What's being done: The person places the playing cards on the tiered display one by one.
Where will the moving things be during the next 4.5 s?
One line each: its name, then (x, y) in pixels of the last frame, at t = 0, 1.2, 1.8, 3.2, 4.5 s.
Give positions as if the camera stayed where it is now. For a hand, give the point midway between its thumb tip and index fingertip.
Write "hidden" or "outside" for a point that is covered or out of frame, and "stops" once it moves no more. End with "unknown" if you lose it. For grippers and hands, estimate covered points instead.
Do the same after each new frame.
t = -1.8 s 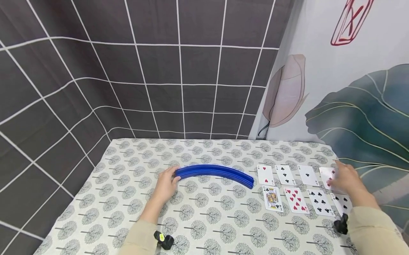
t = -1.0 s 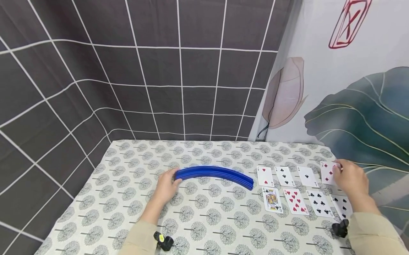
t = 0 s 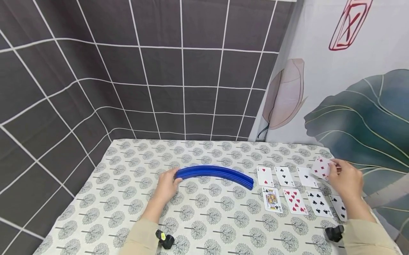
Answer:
red diamonds playing card: (321, 168) (307, 164) (302, 163) (281, 163) (265, 161)
right hand: (338, 163) (324, 157) (317, 156) (294, 156) (276, 155)

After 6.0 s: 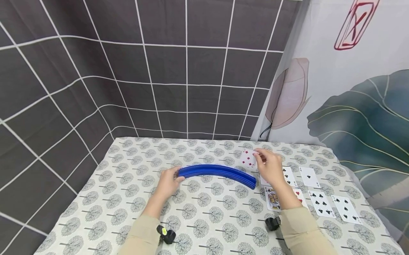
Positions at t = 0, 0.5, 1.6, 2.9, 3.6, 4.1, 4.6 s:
red diamonds playing card: (249, 159) (244, 159) (231, 157) (215, 158) (206, 158) (200, 158) (195, 160)
right hand: (258, 153) (253, 153) (239, 152) (222, 152) (213, 153) (207, 154) (201, 155)

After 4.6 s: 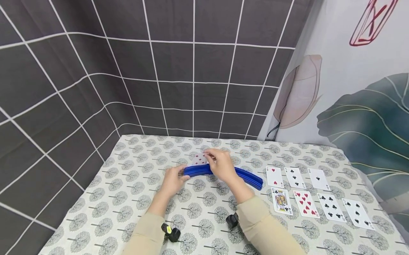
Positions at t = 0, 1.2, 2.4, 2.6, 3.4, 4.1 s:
right hand: (207, 155) (209, 152) (231, 154) (234, 154) (242, 156) (254, 156)

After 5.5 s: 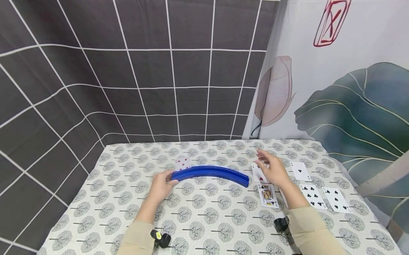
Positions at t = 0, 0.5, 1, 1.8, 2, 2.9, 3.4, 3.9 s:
right hand: (260, 156) (268, 157) (275, 160) (283, 163) (285, 164) (294, 168) (298, 169) (302, 170)

